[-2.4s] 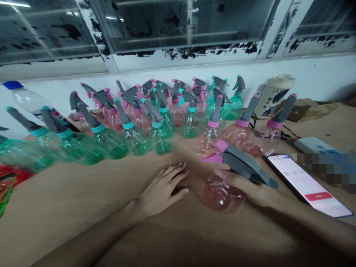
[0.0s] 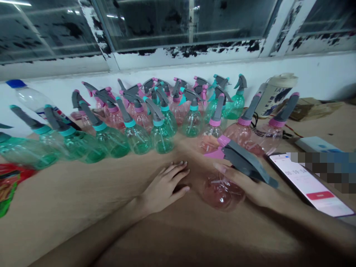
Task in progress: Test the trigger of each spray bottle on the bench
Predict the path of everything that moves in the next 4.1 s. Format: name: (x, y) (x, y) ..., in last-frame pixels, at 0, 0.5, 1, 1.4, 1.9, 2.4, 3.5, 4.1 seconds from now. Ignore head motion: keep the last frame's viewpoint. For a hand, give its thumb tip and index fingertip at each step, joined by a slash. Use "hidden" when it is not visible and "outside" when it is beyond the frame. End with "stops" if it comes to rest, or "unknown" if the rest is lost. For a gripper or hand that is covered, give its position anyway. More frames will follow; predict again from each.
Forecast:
pink spray bottle with grey head: (226, 180) (226, 182) (225, 183) (227, 184) (193, 148) (185, 134) stops
pink spray bottle with grey head: (213, 131) (213, 131) (213, 131) (213, 131) (213, 131) (213, 131) (209, 133) (212, 190)
left hand: (189, 188)/(190, 172) (189, 189)/(190, 172) (188, 188)/(190, 172) (188, 188)/(189, 174) (194, 219)/(183, 217) (194, 213)/(185, 213) (190, 202)/(184, 208) (205, 225)/(200, 175)
right hand: (216, 164)/(214, 168) (216, 164)/(214, 167) (210, 183)/(212, 164) (229, 197)/(241, 170) (192, 151)/(204, 140) (181, 135)/(192, 127) (206, 130)/(217, 128) (231, 208)/(215, 190)

